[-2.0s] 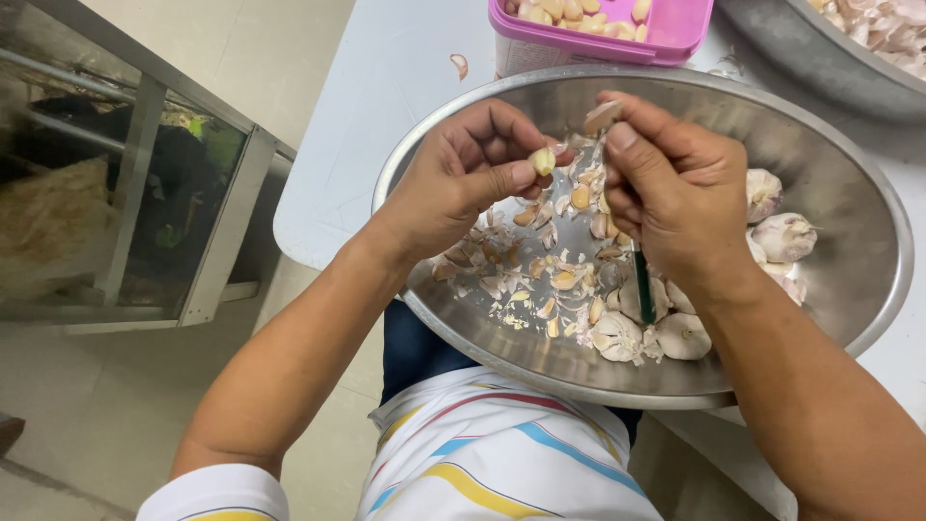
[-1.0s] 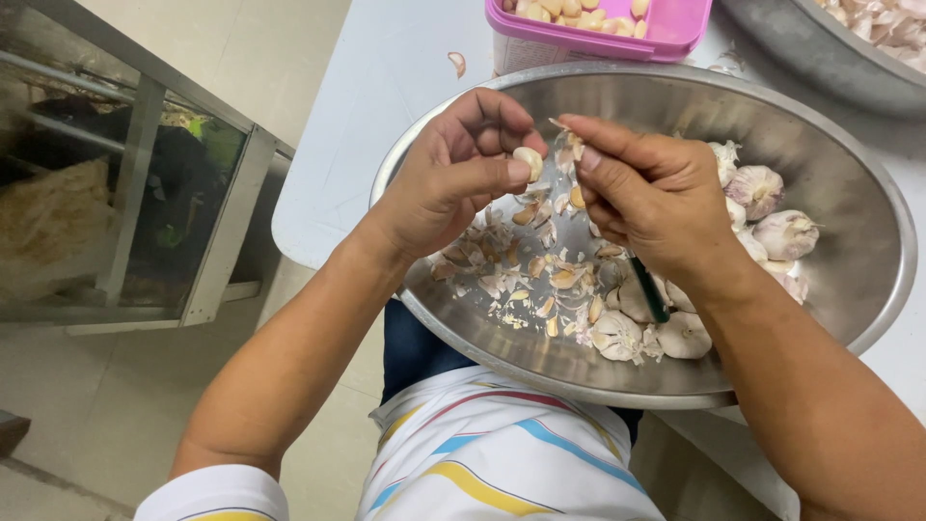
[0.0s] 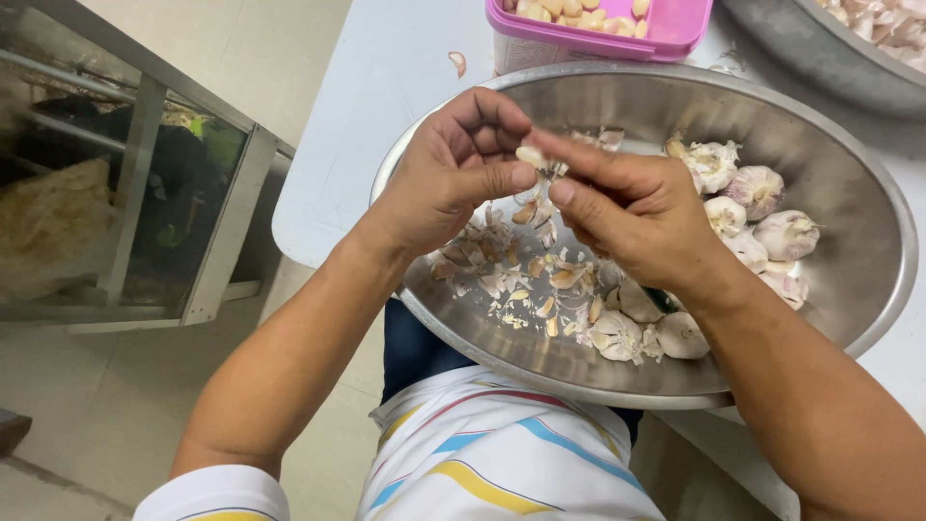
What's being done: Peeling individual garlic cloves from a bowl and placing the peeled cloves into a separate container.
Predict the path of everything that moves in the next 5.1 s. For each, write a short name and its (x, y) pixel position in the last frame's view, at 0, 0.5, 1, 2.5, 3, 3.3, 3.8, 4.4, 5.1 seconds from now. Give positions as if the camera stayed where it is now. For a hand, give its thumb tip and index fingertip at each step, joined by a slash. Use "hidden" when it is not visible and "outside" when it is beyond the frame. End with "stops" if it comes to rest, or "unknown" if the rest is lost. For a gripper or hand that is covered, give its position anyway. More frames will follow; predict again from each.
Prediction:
green-handled paring knife: (651, 292) (651, 278) hidden (793, 265) (790, 257) hidden hidden hidden (641, 286)
pile of loose garlic skins: (509, 263) (509, 263) (509, 263) (509, 263) (477, 278) (476, 281) (502, 275) stops
left hand: (532, 178)/(520, 130) (534, 182)/(527, 134) (535, 168)/(522, 145) (537, 128)/(544, 127) (447, 241)/(458, 253) (469, 227)/(491, 186) (574, 192)/(577, 204) (494, 185)/(515, 172) (497, 178)/(493, 160)
right hand: (557, 197)/(540, 136) (579, 153)/(571, 118) (545, 184)/(526, 154) (604, 190)/(599, 168) (609, 190)/(613, 185) (614, 179)/(578, 139) (625, 147)/(607, 103) (583, 170)/(569, 157) (520, 182)/(498, 144)

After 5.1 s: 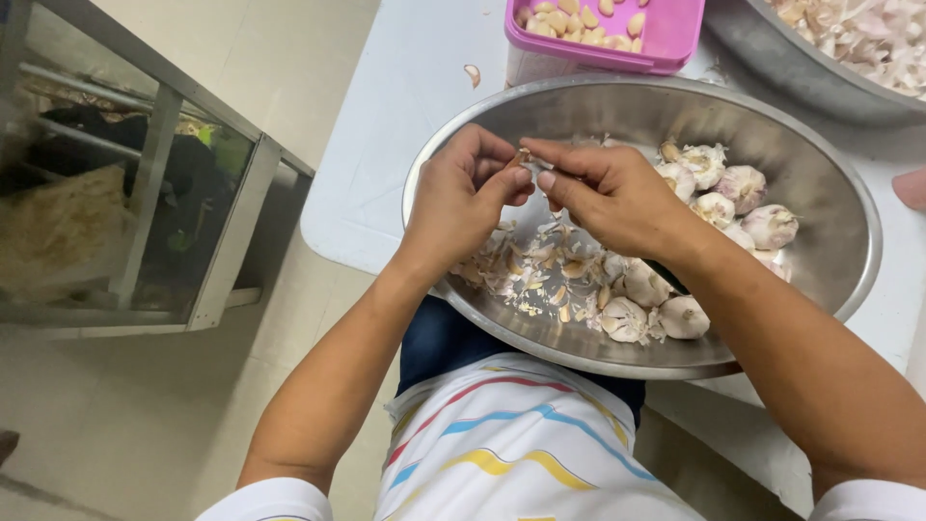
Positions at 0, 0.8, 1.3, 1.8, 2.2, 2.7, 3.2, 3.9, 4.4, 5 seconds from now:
green-handled paring knife: (651, 265) (609, 266) (589, 270) (604, 267) (632, 268) (621, 245) (586, 209) (540, 163) (626, 265) (606, 255)
garlic clove: (519, 159) (528, 153) (533, 154) (538, 154) (535, 158) (532, 164) (512, 165) (518, 156) (521, 156) (528, 158)
left hand: (522, 172)/(517, 156) (527, 160)/(524, 180) (529, 154)/(530, 178) (537, 167)/(527, 169) (536, 164)/(529, 143) (534, 174)/(532, 156) (507, 158)/(513, 135) (514, 160)/(510, 137) (520, 166)/(517, 134) (530, 168)/(525, 137)
right hand: (542, 175)/(521, 142) (549, 179)/(531, 140) (546, 179)/(529, 144) (565, 162)/(542, 138) (563, 171)/(544, 146) (584, 143)/(566, 118) (570, 169)/(550, 140) (547, 174)/(525, 147) (549, 186)/(528, 141) (552, 174)/(534, 144)

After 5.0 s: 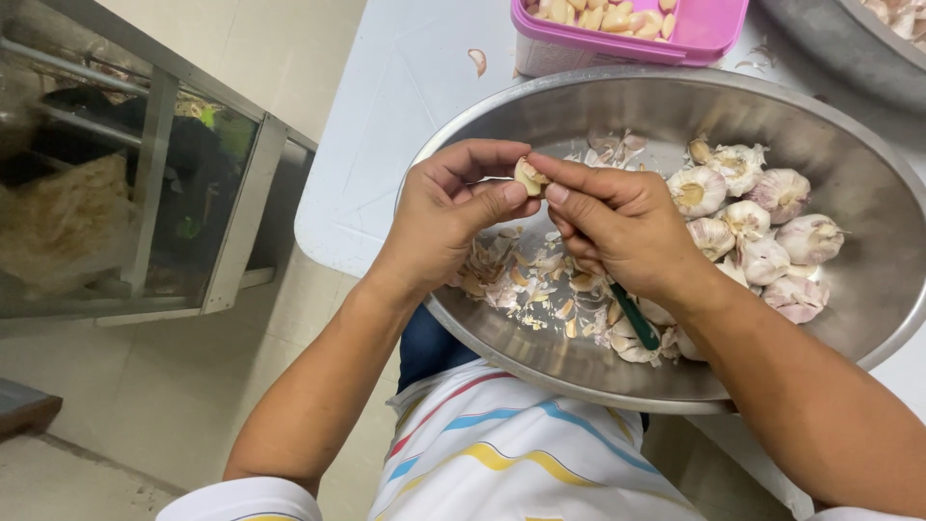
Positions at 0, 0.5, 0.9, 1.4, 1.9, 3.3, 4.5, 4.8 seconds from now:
green-handled paring knife: (613, 287) (638, 273) (616, 294) (604, 290) (614, 297) (609, 295) (622, 288) (621, 292)
garlic clove: (528, 177) (513, 174) (514, 165) (517, 171) (516, 168) (529, 171) (519, 175) (530, 189)
left hand: (529, 190)/(526, 150) (512, 174)/(521, 148) (510, 170)/(511, 146) (515, 178)/(514, 156) (526, 183)/(512, 148) (527, 183)/(529, 144) (514, 180)/(522, 153) (523, 191)/(531, 171)
right hand: (556, 192)/(536, 157) (582, 171)/(572, 132) (544, 199)/(530, 154) (548, 196)/(530, 163) (549, 196)/(534, 165) (561, 183)/(545, 150) (552, 208)/(534, 147) (545, 212)/(523, 162)

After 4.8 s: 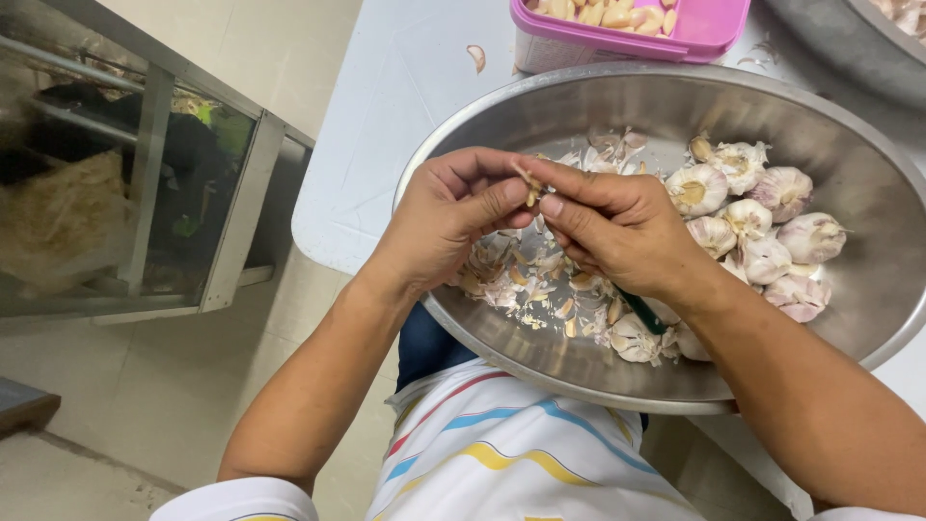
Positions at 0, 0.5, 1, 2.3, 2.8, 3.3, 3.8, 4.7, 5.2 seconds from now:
green-handled paring knife: (624, 292) (627, 290) (635, 263) (823, 262) (835, 261) (836, 266) (832, 264) (816, 269) (814, 279)
pile of loose garlic skins: (511, 276) (511, 276) (511, 276) (511, 276) (511, 276) (511, 276) (502, 297) (488, 232) (484, 281)
left hand: (524, 190)/(532, 170) (514, 182)/(524, 158) (518, 188)/(531, 156) (552, 172)/(562, 161) (581, 172)/(590, 172) (521, 174)/(524, 188) (533, 264)/(534, 280) (524, 274)/(537, 271) (489, 209)/(518, 203)
right hand: (546, 211)/(524, 160) (554, 213)/(533, 148) (589, 155)/(574, 117) (625, 176)/(607, 157) (650, 157)/(649, 153) (652, 175)/(655, 183) (653, 176)/(654, 176) (637, 185)/(638, 198) (614, 188)/(614, 194)

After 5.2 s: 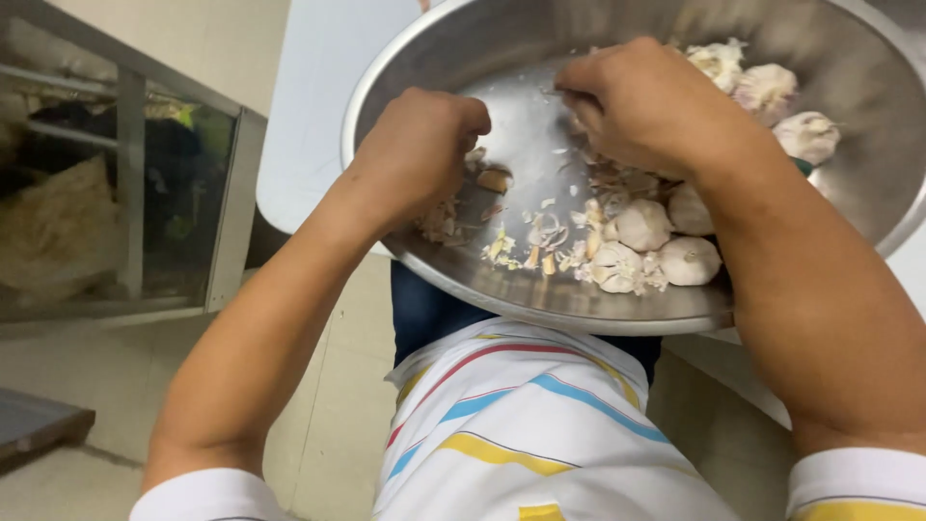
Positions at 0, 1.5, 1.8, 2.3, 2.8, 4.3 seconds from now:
green-handled paring knife: (800, 166) (603, 193) (598, 194) (575, 208) (604, 171) (592, 180)
garlic clove: (493, 179) (475, 68) (476, 68) (473, 73) (456, 54) (463, 55)
pile of loose garlic skins: (446, 217) (389, 196) stops
left hand: (448, 146)/(479, 137) (491, 82)/(479, 73) (491, 80)/(481, 70) (477, 82)/(472, 79) (463, 70)/(460, 42) (458, 71)/(458, 63)
right hand: (574, 102)/(578, 112) (516, 91)/(481, 50) (514, 97)/(485, 50) (507, 90)/(482, 57) (552, 33)/(529, 6) (563, 38)/outside

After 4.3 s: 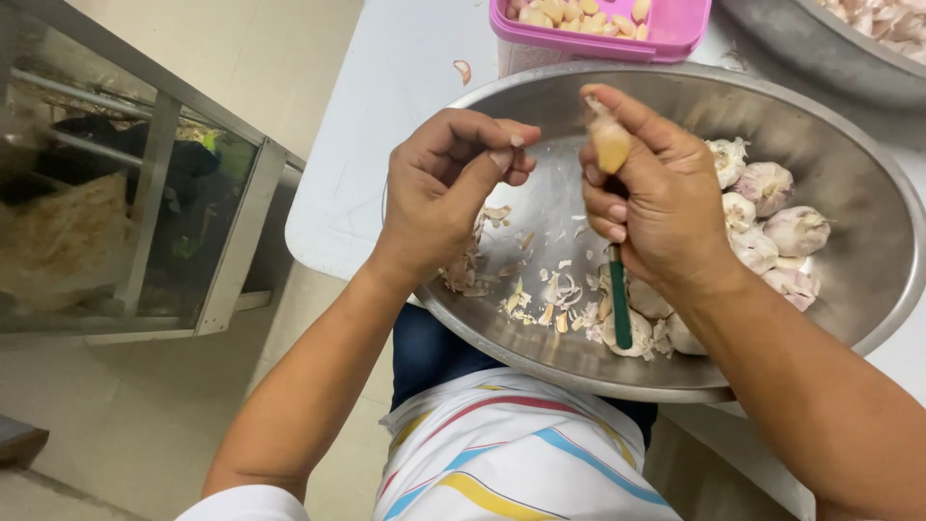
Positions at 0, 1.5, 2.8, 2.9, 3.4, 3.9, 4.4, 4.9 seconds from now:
green-handled paring knife: (615, 255) (631, 274) (602, 277) (601, 277) (638, 266) (621, 280) (638, 253) (623, 251)
garlic clove: (514, 140) (524, 146) (515, 150) (511, 151) (504, 133) (516, 150) (513, 158) (513, 167)
left hand: (506, 152)/(508, 146) (528, 156)/(535, 146) (523, 158)/(516, 141) (519, 162)/(519, 140) (493, 143)/(503, 114) (508, 155)/(512, 140) (506, 157)/(514, 131) (511, 161)/(515, 150)
right hand: (598, 132)/(589, 86) (552, 169)/(533, 121) (546, 170)/(525, 143) (547, 170)/(526, 142) (559, 165)/(540, 120) (546, 177)/(529, 138) (588, 144)/(574, 99) (575, 145)/(559, 112)

